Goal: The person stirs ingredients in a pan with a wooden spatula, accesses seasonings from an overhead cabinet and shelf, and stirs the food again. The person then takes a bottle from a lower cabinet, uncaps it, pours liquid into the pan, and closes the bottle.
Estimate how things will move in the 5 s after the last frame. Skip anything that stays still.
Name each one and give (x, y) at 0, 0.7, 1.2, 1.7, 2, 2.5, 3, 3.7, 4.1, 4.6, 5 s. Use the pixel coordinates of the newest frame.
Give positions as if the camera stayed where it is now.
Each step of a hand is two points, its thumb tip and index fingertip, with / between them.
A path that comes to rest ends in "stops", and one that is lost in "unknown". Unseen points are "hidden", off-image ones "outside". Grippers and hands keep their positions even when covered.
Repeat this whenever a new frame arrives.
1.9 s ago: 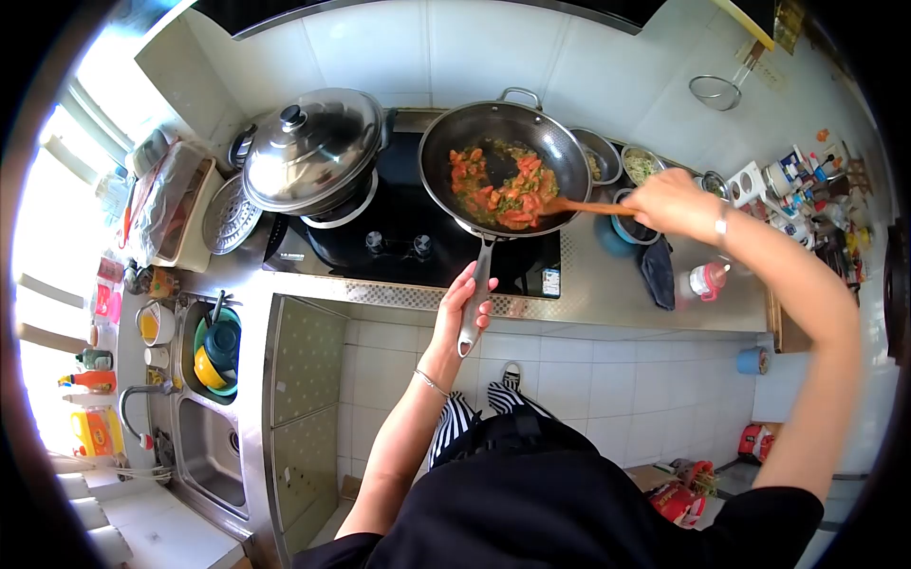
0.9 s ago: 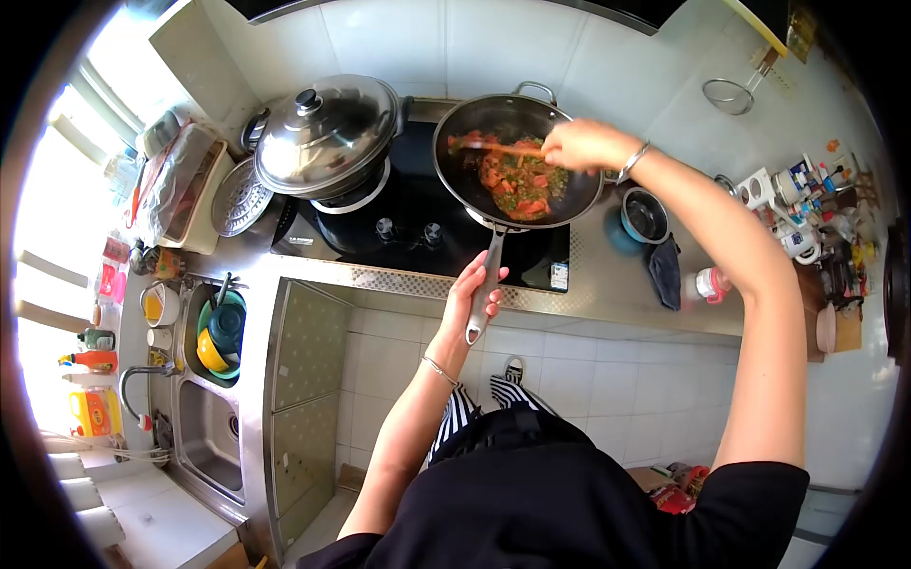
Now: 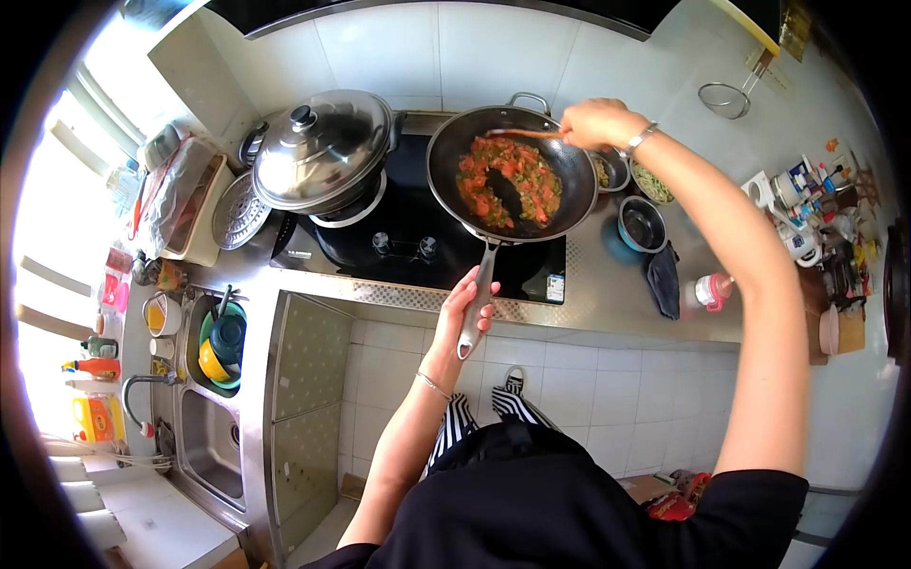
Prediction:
wooden spatula: (544, 135) (572, 168) (555, 137) (558, 210) (546, 180) (564, 206) (517, 156) (550, 158) (586, 179) (586, 162) (587, 154)
right hand: (575, 144)/(574, 143) (614, 177)/(620, 183) (549, 135)/(560, 147) (611, 225)/(602, 216) (589, 186)/(583, 183) (611, 225)/(611, 220) (544, 168)/(545, 165) (583, 167)/(583, 164) (626, 195)/(626, 189) (626, 173)/(635, 184) (603, 153)/(607, 164)

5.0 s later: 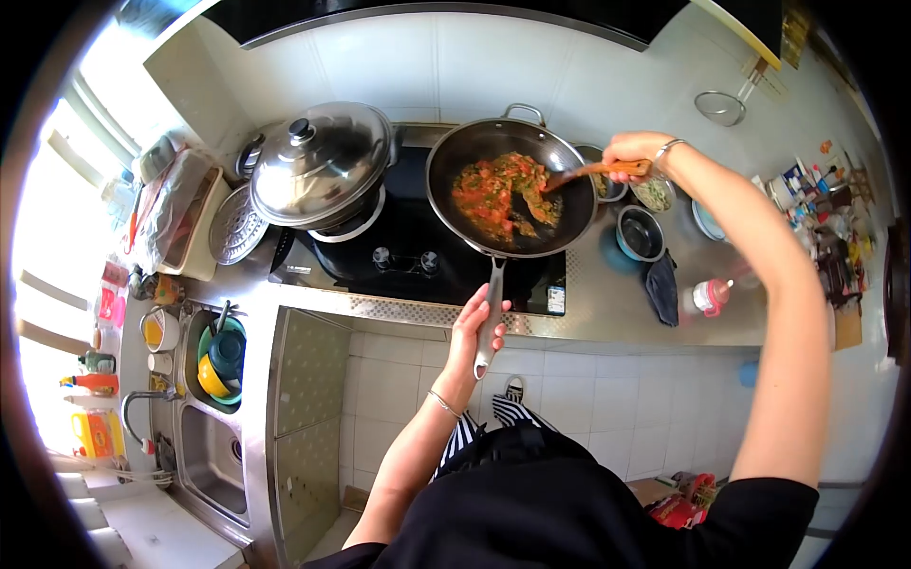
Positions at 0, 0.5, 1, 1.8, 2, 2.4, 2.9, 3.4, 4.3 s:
wooden spatula: (591, 169) (504, 209) (547, 220) (540, 231) (599, 251) (534, 163) (580, 215) (567, 156) (540, 188)
right hand: (606, 167)/(610, 178) (541, 225)/(541, 222) (593, 235)/(585, 223) (581, 248)/(588, 242) (642, 255)/(640, 252) (559, 170)/(562, 167) (620, 228)/(628, 222) (572, 157)/(584, 171) (576, 206)/(572, 201)

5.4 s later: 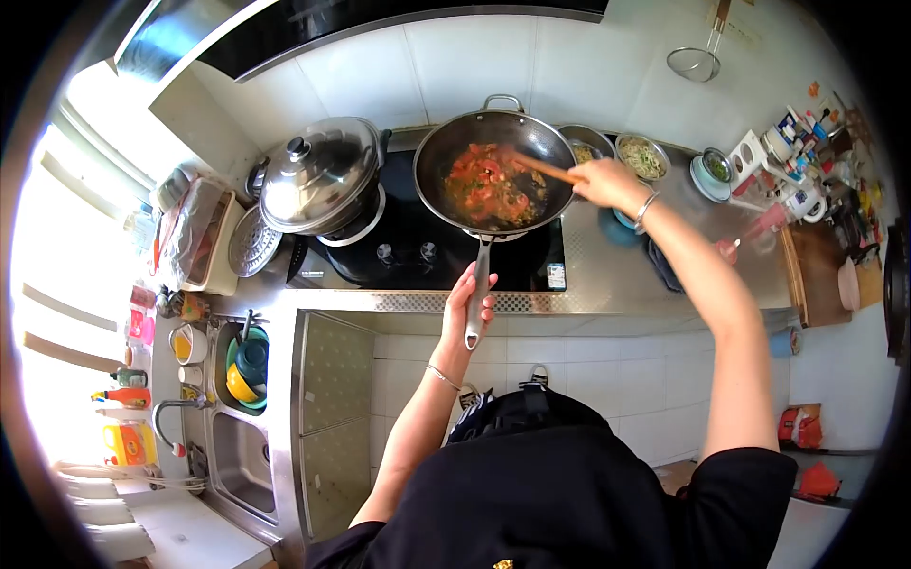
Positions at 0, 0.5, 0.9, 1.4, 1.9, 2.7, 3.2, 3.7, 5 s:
wooden spatula: (549, 171) (553, 211) (560, 232) (547, 232) (543, 215) (501, 210) (468, 212) (538, 188) (566, 138)
left hand: (473, 279)/(477, 262) (473, 278)/(479, 261) (473, 278)/(477, 263) (482, 268)/(479, 251) (495, 271)/(487, 241) (503, 231)/(498, 207) (471, 232)/(468, 212) (537, 244)/(529, 197) (530, 254)/(520, 226)
right hand: (580, 189)/(574, 182) (586, 267)/(579, 248) (578, 273)/(569, 260) (561, 275)/(562, 254) (559, 244)/(552, 221) (502, 227)/(502, 209) (471, 233)/(469, 218) (546, 185)/(550, 186) (585, 125)/(580, 124)

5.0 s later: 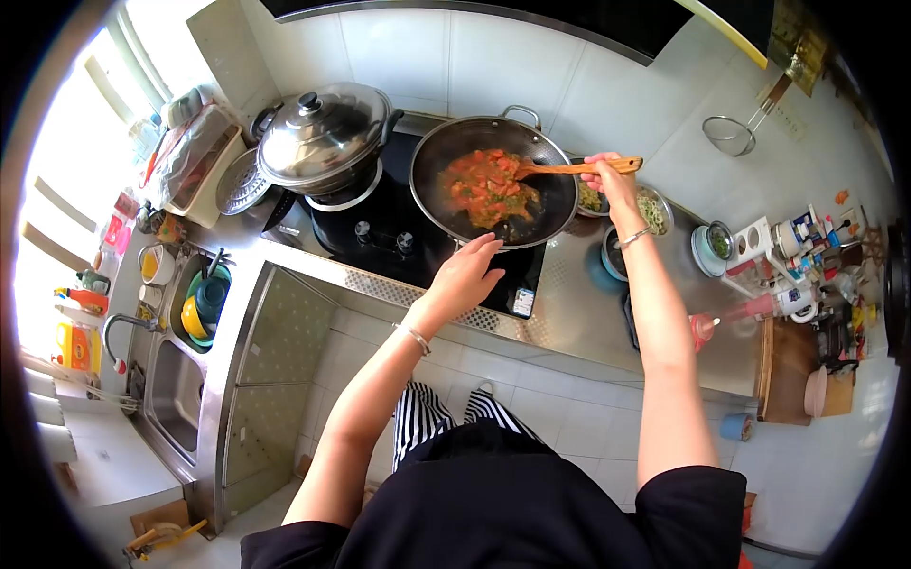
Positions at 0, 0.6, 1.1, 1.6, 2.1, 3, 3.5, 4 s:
wooden spatula: (574, 169) (535, 177) (520, 168) (506, 171) (499, 201) (516, 182) (541, 198) (554, 193)
left hand: (499, 275)/(497, 244) (448, 291)/(442, 263) (443, 272)/(453, 258) stops
right hand: (597, 162)/(592, 160) (537, 175)/(544, 175) (523, 172)/(529, 170) (528, 172)/(529, 169) (518, 208)/(521, 199) (536, 182)/(541, 180) (561, 197)/(571, 201) (574, 187)/(579, 192)

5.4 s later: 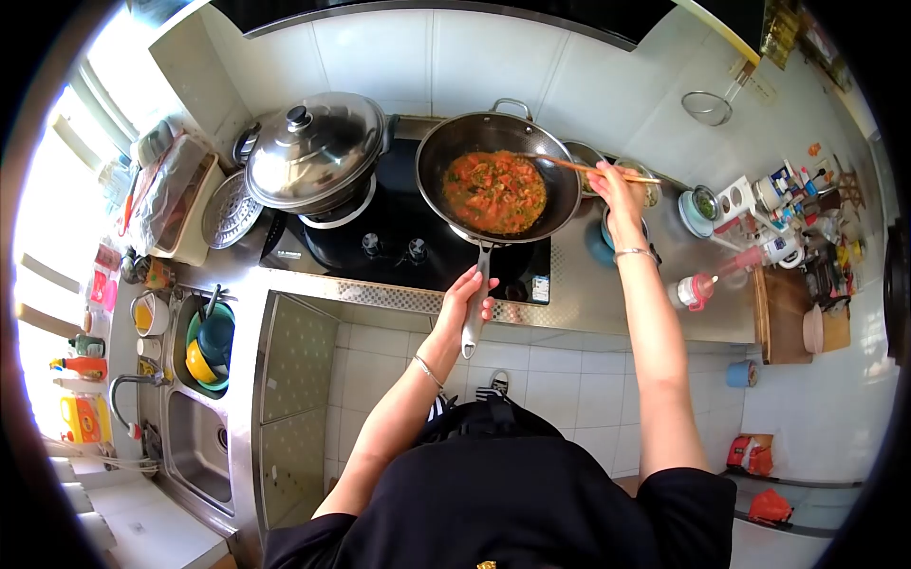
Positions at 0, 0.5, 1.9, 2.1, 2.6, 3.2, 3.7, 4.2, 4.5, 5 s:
wooden spatula: (585, 169) (573, 220) (593, 188) (603, 164) (602, 176) (562, 198) (568, 248) (572, 257) stops
left hand: (477, 275)/(483, 266) (478, 274)/(482, 264) (481, 265)/(472, 251) (473, 270)/(464, 251) (478, 271)/(468, 251) (480, 277)/(471, 259) (482, 282)/(480, 255) (545, 314)/(551, 293) (652, 375)/(657, 357) (698, 349)/(697, 336)
right hand: (603, 162)/(610, 167) (582, 212)/(588, 218) (618, 176)/(618, 175) (628, 149)/(627, 147) (621, 160)/(622, 161) (568, 189)/(575, 194) (582, 257)/(590, 253) (579, 305)/(580, 290) (669, 358)/(668, 349) (706, 351)/(705, 343)

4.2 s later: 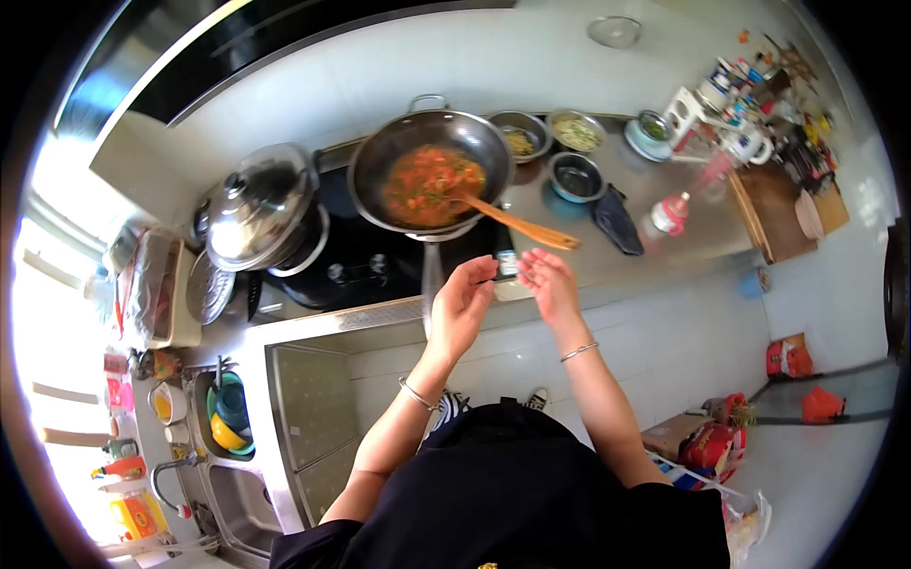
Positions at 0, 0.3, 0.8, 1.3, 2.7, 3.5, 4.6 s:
left hand: (490, 284)/(490, 261) (636, 311)/(636, 291) (685, 270)/(681, 258) (672, 225)/(670, 225) (801, 142)/(803, 138) unknown
right hand: (536, 265)/(534, 250) (650, 288)/(648, 279) (695, 269)/(692, 262) (684, 220)/(686, 223) (811, 139)/(812, 133) unknown

